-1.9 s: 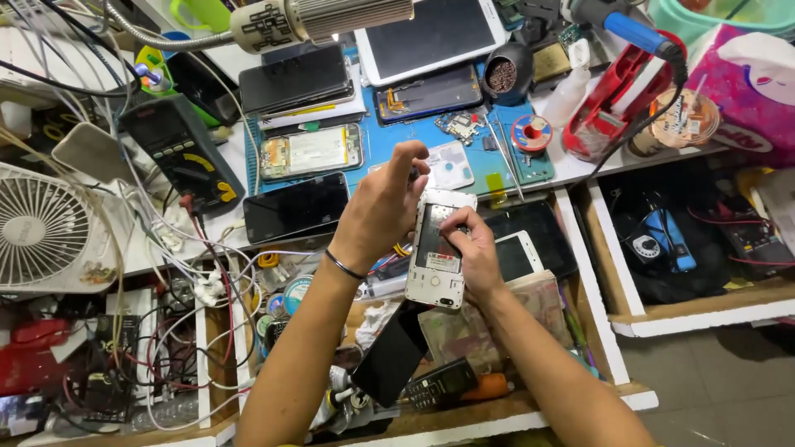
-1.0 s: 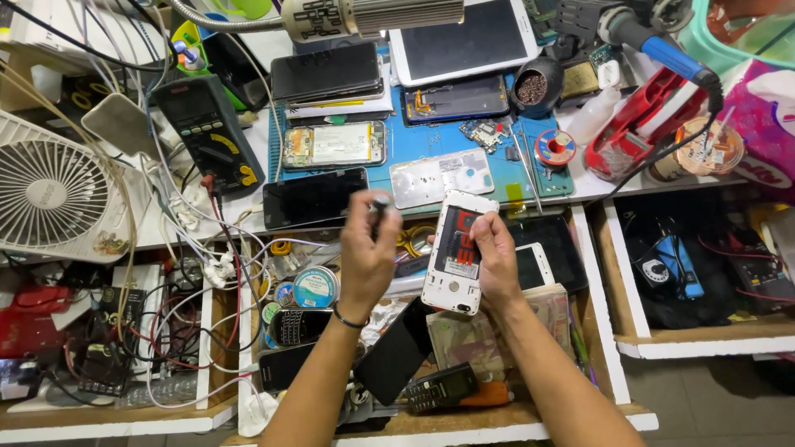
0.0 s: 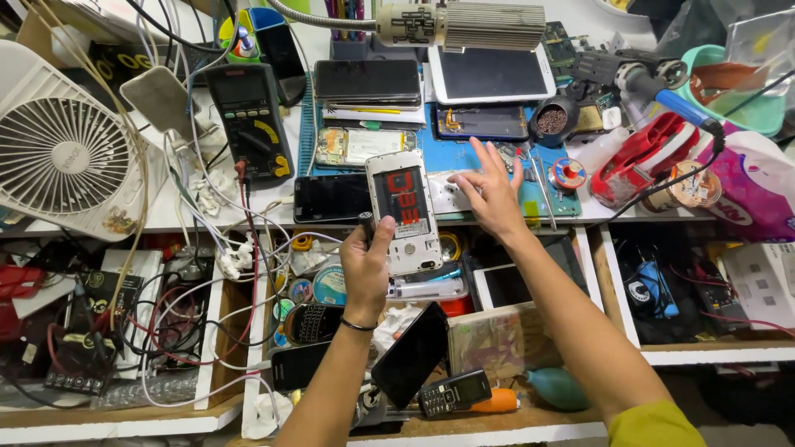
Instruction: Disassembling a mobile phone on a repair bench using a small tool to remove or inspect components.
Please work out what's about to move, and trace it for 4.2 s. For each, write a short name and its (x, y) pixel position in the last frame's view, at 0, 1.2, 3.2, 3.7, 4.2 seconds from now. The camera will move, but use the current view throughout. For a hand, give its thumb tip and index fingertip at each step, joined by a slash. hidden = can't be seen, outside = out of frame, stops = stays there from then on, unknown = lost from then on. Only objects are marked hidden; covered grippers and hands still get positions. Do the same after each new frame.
right hand: (455, 178)/(448, 181) (465, 208)/(471, 205) unknown

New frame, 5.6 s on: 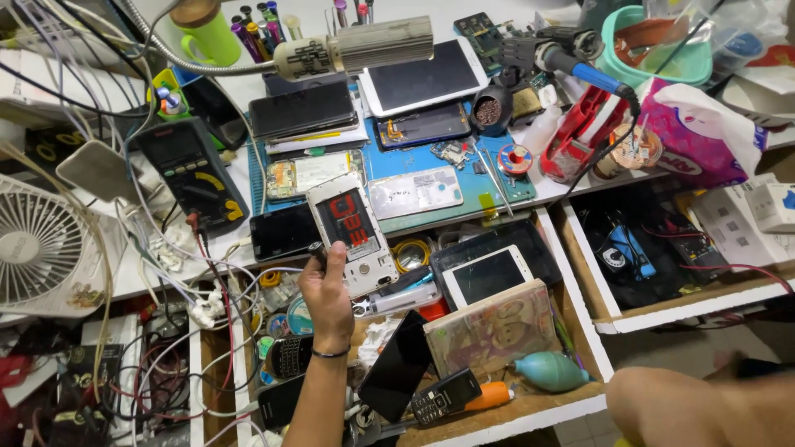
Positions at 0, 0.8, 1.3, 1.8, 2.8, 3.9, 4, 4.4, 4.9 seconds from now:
white smartphone with exposed red and black battery: (352, 235) (440, 242) (453, 217) (469, 214) (454, 216) (420, 274) stops
small dark precision screwdriver: (319, 257) (348, 241) (337, 231) (370, 259) (386, 270) (351, 231) (368, 225) (386, 228) (411, 219)
left hand: (337, 245)/(341, 276) (356, 241)/(361, 232) (346, 224)/(326, 217) (393, 247)/(392, 252) (414, 254)/(397, 271) (363, 230)/(323, 206) (381, 225)/(364, 208) (397, 222)/(385, 217) (415, 223)/(421, 211)
right hand: outside (442, 229)/(430, 226) (471, 225)/(450, 205) (488, 233)/(467, 216) (523, 225)/(455, 200) (419, 260)/(404, 234) (419, 263)/(403, 233) (420, 264)/(404, 236) (420, 259)/(405, 247)

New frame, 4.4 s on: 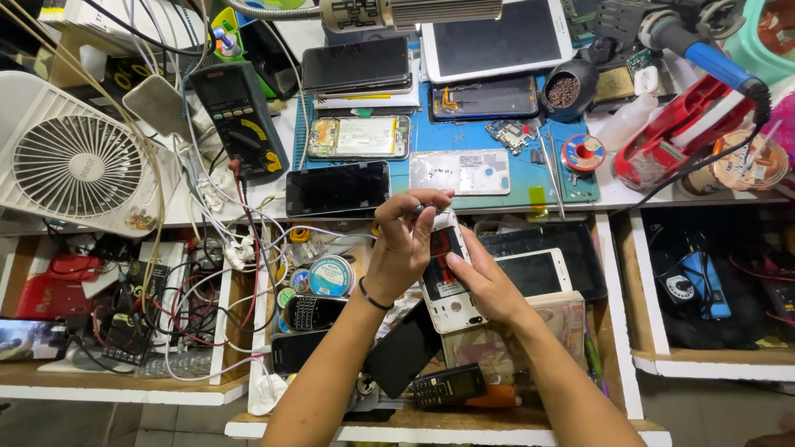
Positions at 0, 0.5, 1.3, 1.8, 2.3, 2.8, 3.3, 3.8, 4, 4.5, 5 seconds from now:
white smartphone with exposed red and black battery: (448, 271) (453, 269) (453, 256) stops
small dark precision screwdriver: (417, 214) (448, 207) hidden hidden hidden hidden hidden hidden hidden hidden hidden
left hand: (431, 210)/(418, 202) (452, 212)/(461, 201) (478, 199)/(487, 180) (471, 211)/(488, 187) (474, 189)/(483, 176) (478, 179)/(474, 157) (498, 194)/(478, 171) (486, 198)/(470, 168) (491, 204)/(480, 175) (486, 195)/(479, 168) (468, 182)/(471, 170)

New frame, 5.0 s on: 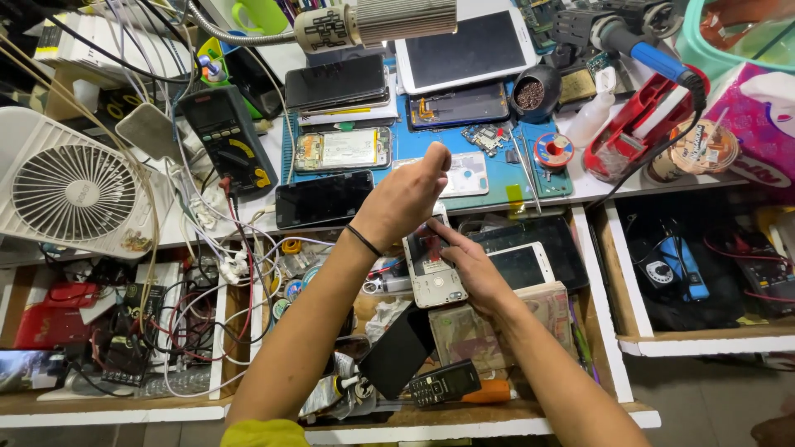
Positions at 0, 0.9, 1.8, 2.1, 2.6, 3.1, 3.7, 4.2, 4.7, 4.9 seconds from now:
white smartphone with exposed red and black battery: (435, 253) (438, 248) (356, 225) (356, 231) (451, 251) (460, 244) (491, 221) (483, 220) (464, 224) (466, 224)
small dark precision screwdriver: hidden (363, 223) (322, 241) (323, 244) (324, 235) (348, 225) (385, 255) (409, 266) (382, 262) (384, 264)
left hand: (441, 183)/(443, 171) (373, 222)/(367, 204) (339, 227)/(346, 244) (348, 221)/(355, 247) (329, 230)/(326, 229) (366, 215)/(350, 218) (406, 251)/(399, 257) (442, 255)/(419, 274) (412, 243)/(392, 270) (417, 249)/(395, 275)
right hand: (442, 253)/(428, 221) (443, 223)/(450, 256) (415, 174)/(421, 176) (447, 182)/(465, 137) (459, 255)/(440, 262) (469, 244)/(464, 270) (520, 215)/(544, 180) (544, 236)/(557, 187) (566, 231)/(550, 180) (564, 229)/(545, 179)

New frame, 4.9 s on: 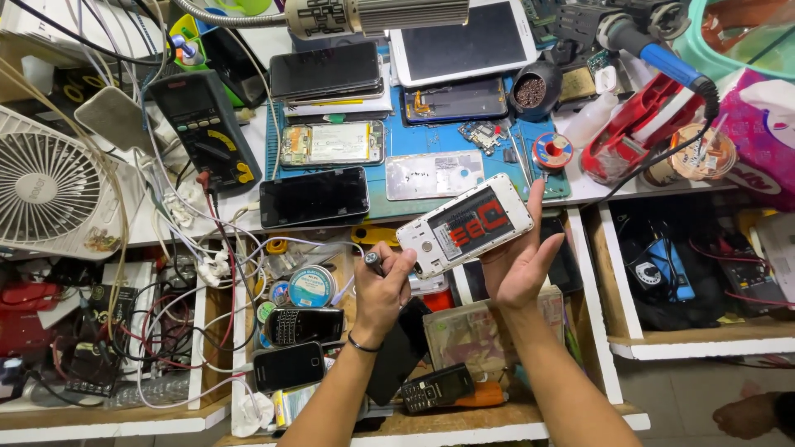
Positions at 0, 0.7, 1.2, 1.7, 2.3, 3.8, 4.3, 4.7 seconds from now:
white smartphone with exposed red and black battery: (465, 225) (457, 232) (450, 262) (441, 261) (430, 295) (425, 261) stops
small dark precision screwdriver: (378, 266) (368, 280) (345, 266) (338, 266) (338, 262) (331, 249) (365, 207) (397, 185)
left hand: (412, 250)/(389, 277) (403, 257)/(387, 284) (374, 240)/(358, 271) (369, 241)/(352, 271) (377, 247)/(350, 268) (345, 249)/(327, 224) (378, 198)/(370, 196) (412, 178)/(407, 176)
right hand: (567, 233)/(545, 180) (545, 214)/(506, 183) (510, 219)/(473, 199) (511, 216)/(457, 204) (450, 281)/(413, 260) (435, 252)/(455, 201) (429, 258)/(414, 234) (430, 256)/(418, 232)

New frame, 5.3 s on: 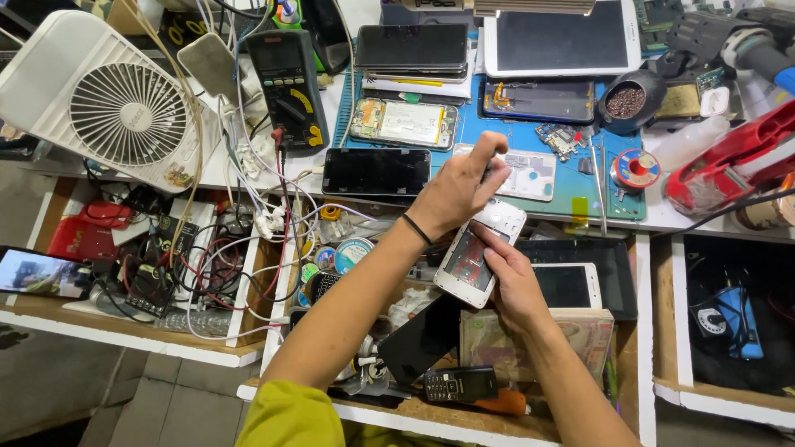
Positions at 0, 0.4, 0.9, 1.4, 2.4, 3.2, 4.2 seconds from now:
white smartphone with exposed red and black battery: (479, 252) (481, 251) (480, 247) (482, 252) (478, 252) (476, 252) (497, 243)
small dark precision screwdriver: (486, 170) hidden hidden hidden hidden hidden (448, 232)
left hand: (507, 170)/(507, 155) (503, 170)/(508, 125) (511, 159)/(490, 129) (499, 181)/(519, 153) (511, 184)/(496, 153) (488, 166)/(499, 148) (447, 232)/(429, 217)
right hand: (485, 250)/(478, 225) (483, 252)/(475, 225) (483, 248)/(475, 222) (483, 250)/(476, 225) (484, 250)/(475, 222) (482, 251)/(473, 226) (522, 231)/(489, 249)

